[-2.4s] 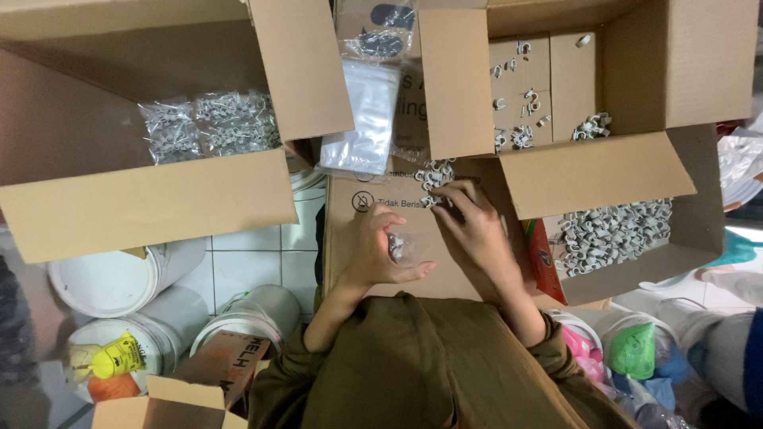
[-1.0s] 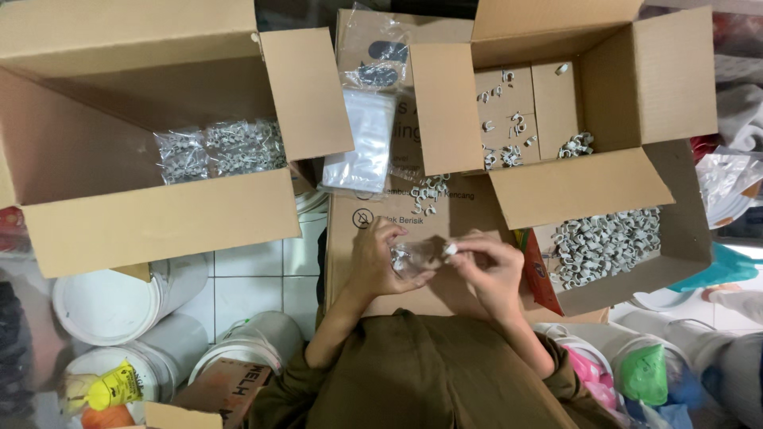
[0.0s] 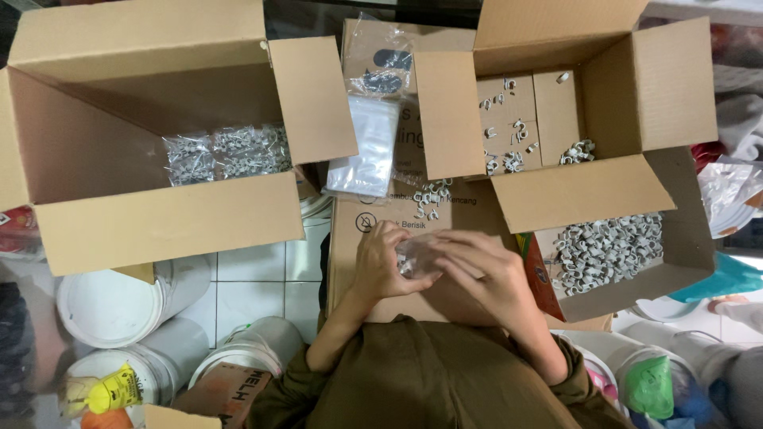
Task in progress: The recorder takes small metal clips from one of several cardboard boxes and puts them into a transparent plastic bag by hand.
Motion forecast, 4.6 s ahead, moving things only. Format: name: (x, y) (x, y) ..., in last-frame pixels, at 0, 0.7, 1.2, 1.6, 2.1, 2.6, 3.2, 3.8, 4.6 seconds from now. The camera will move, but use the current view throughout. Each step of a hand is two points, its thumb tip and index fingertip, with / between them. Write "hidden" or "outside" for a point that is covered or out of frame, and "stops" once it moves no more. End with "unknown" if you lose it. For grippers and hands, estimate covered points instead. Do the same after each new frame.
small white clips: (423, 214) (417, 212) (427, 237) hidden hidden hidden hidden hidden hidden
small white clips: hidden hidden hidden hidden hidden (418, 202) (423, 210) (421, 231) (426, 254)
right hand: (442, 264)/(437, 243) (421, 228)/(417, 213) (436, 242)/(435, 230) (437, 260)/(436, 247) (429, 270)/(429, 255) (446, 236)/(442, 221) (422, 218)/(424, 209) (426, 247)/(424, 233) (431, 267)/(436, 256)

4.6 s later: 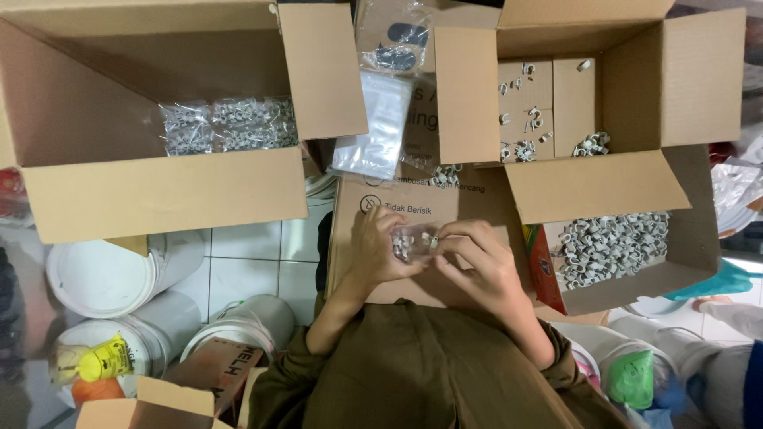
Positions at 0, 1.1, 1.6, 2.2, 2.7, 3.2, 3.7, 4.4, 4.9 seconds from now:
small clear plastic bag of clips: (410, 243) (404, 245) (405, 246) (402, 236) (420, 234) (417, 230) (420, 222) (427, 221) (418, 226)
small white clips: (433, 242) (437, 223) hidden hidden hidden hidden hidden hidden hidden
left hand: (430, 260)/(402, 223) (433, 259)/(398, 223) (432, 261)/(399, 223) (432, 246)/(384, 215) (423, 236)/(424, 217) (421, 234)/(420, 210) (407, 217)/(414, 210) (412, 224)/(414, 215) (404, 251)/(407, 243)
right hand: (437, 255)/(442, 244) (440, 230)/(445, 220) (444, 254)/(437, 244) (402, 249)/(397, 222) (422, 228)/(424, 212) (431, 215)/(428, 206) (438, 208)/(435, 202) (441, 218)/(437, 211) (446, 242)/(443, 238)

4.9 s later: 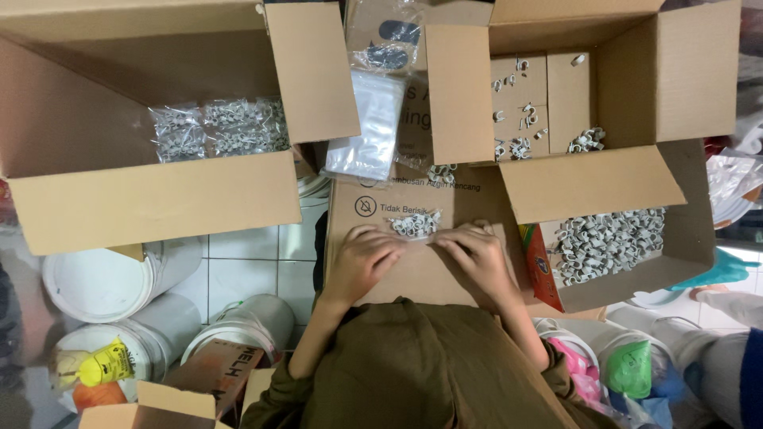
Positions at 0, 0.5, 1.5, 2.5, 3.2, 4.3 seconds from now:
small clear plastic bag of clips: (415, 225) (419, 228) (426, 232) (427, 235) (422, 234) (418, 233)
left hand: (401, 251)/(404, 243) (408, 235)/(400, 228) (424, 256)/(422, 222) (421, 249)/(420, 226) (418, 237)/(417, 223) (403, 220)/(412, 215)
right hand: (444, 242)/(440, 237) (440, 224)/(444, 223) (431, 245)/(426, 217) (433, 236)/(433, 225) (432, 245)/(428, 231) (445, 220)/(440, 220)

